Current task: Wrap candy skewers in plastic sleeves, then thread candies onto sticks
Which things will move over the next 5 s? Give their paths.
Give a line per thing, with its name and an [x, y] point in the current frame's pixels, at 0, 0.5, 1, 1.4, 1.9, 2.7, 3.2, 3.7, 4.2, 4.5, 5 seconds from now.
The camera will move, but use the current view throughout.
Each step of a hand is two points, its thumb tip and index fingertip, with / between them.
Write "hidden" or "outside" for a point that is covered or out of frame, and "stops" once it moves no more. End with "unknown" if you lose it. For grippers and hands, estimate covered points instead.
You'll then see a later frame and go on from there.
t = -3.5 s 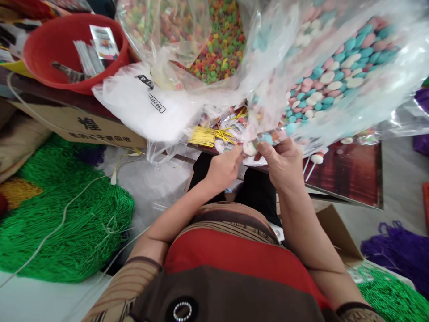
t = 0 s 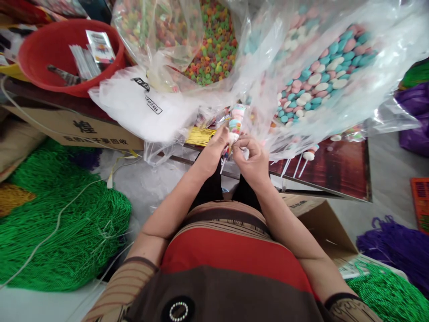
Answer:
wrapped candy skewer: [235, 126] [244, 130] [236, 128] [294, 216] [314, 235] hidden hidden hidden hidden hidden hidden
left hand: [224, 120]/[241, 122] [211, 116]/[246, 145] [239, 132]/[242, 153] [274, 195]/[288, 198] [238, 150]/[242, 151] [232, 117]/[233, 121] [239, 149]/[246, 154] [273, 167]/[259, 164] [270, 158]/[251, 170] [266, 158]/[251, 167] [264, 145]/[249, 156]
right hand: [234, 147]/[233, 150] [253, 135]/[248, 140] [250, 149]/[245, 156] [293, 181]/[284, 185] [324, 233]/[329, 237] [318, 209]/[316, 208] [311, 147]/[274, 148] [276, 158]/[279, 164] [286, 160]/[275, 174] [282, 159]/[275, 172] [306, 159]/[309, 157]

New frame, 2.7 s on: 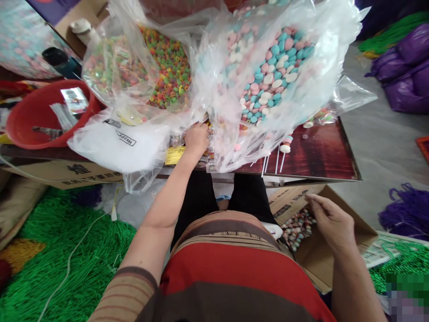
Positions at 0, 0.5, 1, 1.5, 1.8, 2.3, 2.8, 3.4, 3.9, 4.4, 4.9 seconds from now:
pastel candy skewer: [286, 143] [286, 143] [286, 143] [286, 143] [286, 143] [287, 141] [305, 138] [317, 142] [274, 174] [270, 179] [273, 177]
printed clear plastic sleeve: hidden [237, 165] [238, 170] [243, 171] [238, 171] [235, 165] [233, 161] [218, 164] [224, 168] [227, 171] [231, 172]
left hand: [205, 131]/[208, 133] [209, 163]/[219, 165] [240, 174]/[234, 171] [237, 165]/[228, 179] [234, 166]/[228, 175] [225, 155]/[222, 166] [222, 152]/[218, 164] [206, 150]/[209, 169] [211, 157]/[209, 170] [214, 161]/[214, 169] [213, 164]/[218, 172]
right hand: [308, 201]/[306, 200] [266, 148]/[241, 154] [244, 163]/[251, 167] [254, 163]/[252, 177] [248, 164]/[250, 175] [284, 153]/[287, 150] [301, 157]/[303, 156] [325, 164]/[326, 173] [297, 187]/[293, 191] [296, 190]/[295, 195] [300, 186]/[300, 188]

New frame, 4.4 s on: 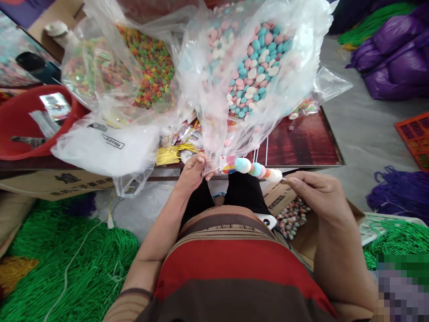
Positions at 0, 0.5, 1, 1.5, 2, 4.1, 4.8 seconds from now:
pastel candy skewer: [259, 171] [261, 169] [261, 166] [265, 163] [260, 170] [214, 155] [209, 149]
printed clear plastic sleeve: [217, 166] [221, 167] [220, 161] [221, 162] [223, 168] hidden [194, 136]
right hand: [283, 178]/[283, 184] [286, 174]/[288, 177] [284, 175]/[285, 174] [294, 171]/[294, 172] [286, 175]/[288, 174] [232, 168]/[228, 176] [227, 173]/[222, 178]

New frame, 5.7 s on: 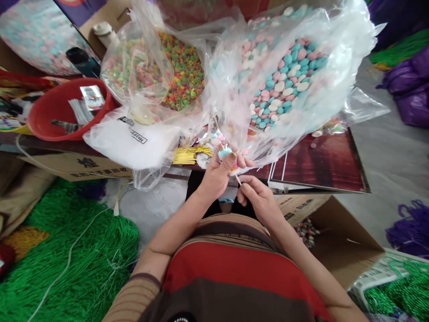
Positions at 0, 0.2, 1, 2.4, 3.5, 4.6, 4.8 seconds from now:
pastel candy skewer: [228, 157] [225, 150] [227, 143] [230, 151] [222, 155] [237, 144] [237, 143]
printed clear plastic sleeve: [221, 146] [218, 137] [224, 138] [229, 147] [221, 153] [236, 143] [236, 142]
left hand: [239, 151]/[237, 156] [239, 153]/[238, 160] [234, 155]/[243, 153] [234, 161]/[236, 153] [232, 155]/[232, 158] [243, 166]/[240, 162] [241, 165]/[240, 164]
right hand: [240, 182]/[237, 188] [238, 182]/[238, 186] [245, 175]/[239, 180] [236, 183]/[227, 173] [242, 176]/[236, 174] [248, 175]/[243, 161] [248, 175]/[243, 161]

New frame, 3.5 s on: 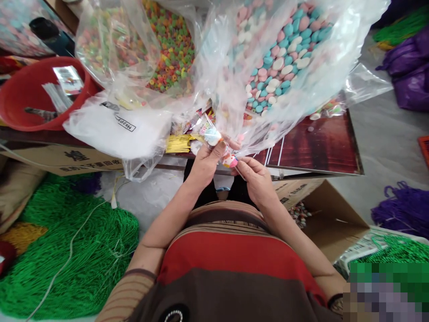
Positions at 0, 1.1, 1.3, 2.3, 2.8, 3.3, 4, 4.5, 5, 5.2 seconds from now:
pastel candy skewer: [216, 140] [232, 128] [232, 128] [220, 136] [220, 135] [231, 131] [241, 137] [242, 142] [242, 143] [247, 139]
printed clear plastic sleeve: [214, 139] [231, 128] [231, 127] [220, 136] [219, 134] [230, 128] [242, 134] [242, 139] [243, 140] [248, 137]
left hand: [226, 139]/[226, 143] [238, 152]/[235, 147] [236, 150]/[235, 150] [231, 156]/[232, 159] [221, 135]/[217, 122] [235, 138]/[228, 135] [233, 159]/[236, 138] [232, 160]/[234, 140] [234, 161]/[237, 143] [235, 159]/[238, 143]
right hand: [237, 162]/[232, 161] [244, 161]/[238, 147] [244, 161]/[238, 147] [236, 160]/[231, 149] [239, 161]/[230, 154] [237, 162]/[232, 159] [241, 159]/[235, 156] [243, 159]/[236, 158] [243, 159]/[237, 162] [241, 161]/[238, 165]

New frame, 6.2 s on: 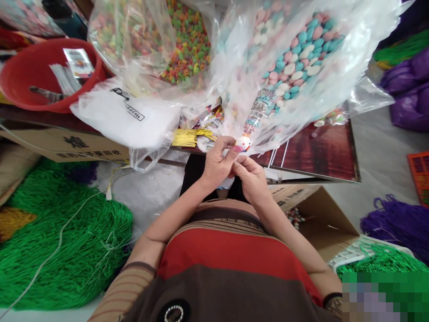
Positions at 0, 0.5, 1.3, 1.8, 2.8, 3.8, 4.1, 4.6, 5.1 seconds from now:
pastel candy skewer: [254, 120] [238, 125] [229, 126] [229, 133] [267, 148] [266, 152] [263, 151] [259, 150] [268, 138]
printed clear plastic sleeve: [255, 116] [237, 121] [227, 123] [228, 132] [270, 145] [268, 150] [266, 150] [261, 148] [269, 135]
left hand: [238, 145]/[234, 146] [243, 158]/[238, 165] [245, 153]/[235, 160] [233, 140]/[237, 151] [247, 167]/[241, 175] [251, 166]/[249, 174] [245, 162]/[247, 173] [242, 161]/[235, 171] [253, 160]/[239, 173]
right hand: [231, 161]/[231, 166] [245, 154]/[243, 156] [249, 156]/[245, 153] [255, 155]/[246, 147] [274, 131]/[262, 127] [295, 126]/[271, 121] [292, 125]/[272, 122] [290, 122]/[276, 121] [265, 148]/[247, 144]

